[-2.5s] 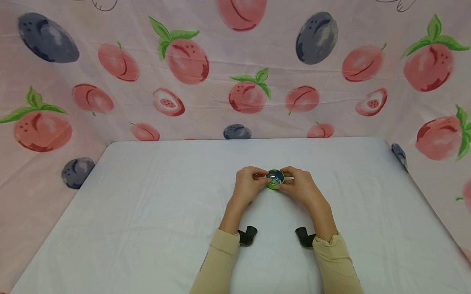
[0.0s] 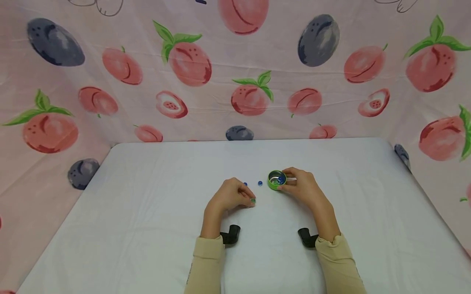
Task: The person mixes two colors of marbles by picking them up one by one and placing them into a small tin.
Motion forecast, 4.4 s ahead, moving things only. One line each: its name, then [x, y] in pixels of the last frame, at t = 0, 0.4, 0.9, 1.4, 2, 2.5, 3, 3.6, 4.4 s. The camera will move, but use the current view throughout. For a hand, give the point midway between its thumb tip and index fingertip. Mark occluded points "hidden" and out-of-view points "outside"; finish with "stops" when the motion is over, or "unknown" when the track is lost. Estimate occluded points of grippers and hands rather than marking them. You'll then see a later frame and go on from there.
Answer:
green marble: [252, 200] [254, 195] [258, 185] [266, 179] [272, 177] [272, 178] hidden hidden hidden
left hand: [246, 201] [247, 197] [252, 187] [259, 180] [265, 177] [265, 179] [257, 175] [240, 179] [236, 193]

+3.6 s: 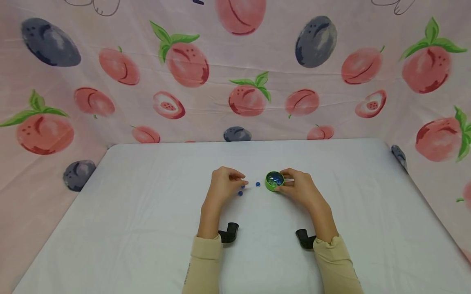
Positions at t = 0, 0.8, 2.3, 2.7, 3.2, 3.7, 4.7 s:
blue marble: [240, 194] [241, 193] [246, 183] [251, 178] [261, 176] [267, 176] [269, 177]
left hand: [238, 180] [234, 194] [238, 185] [244, 180] [254, 177] [260, 176] [262, 179]

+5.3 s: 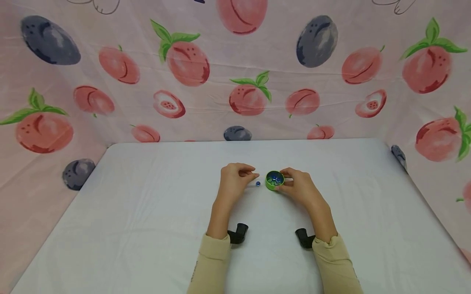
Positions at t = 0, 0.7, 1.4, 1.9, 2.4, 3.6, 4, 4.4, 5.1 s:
blue marble: hidden [242, 185] [242, 185] [242, 182] [247, 177] [264, 176] [268, 177] hidden hidden
left hand: [248, 172] [234, 178] [235, 185] [236, 184] [240, 178] [257, 177] [261, 179] [260, 180] [250, 177]

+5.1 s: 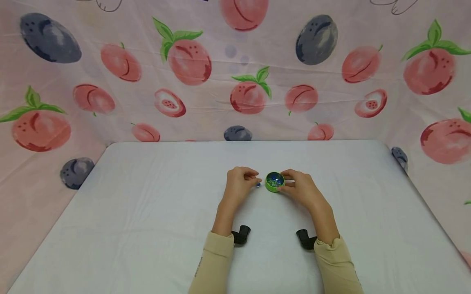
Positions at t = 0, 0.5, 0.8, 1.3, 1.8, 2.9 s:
blue marble: [258, 185] [258, 185] [259, 183] [258, 183] [258, 180] [267, 177]

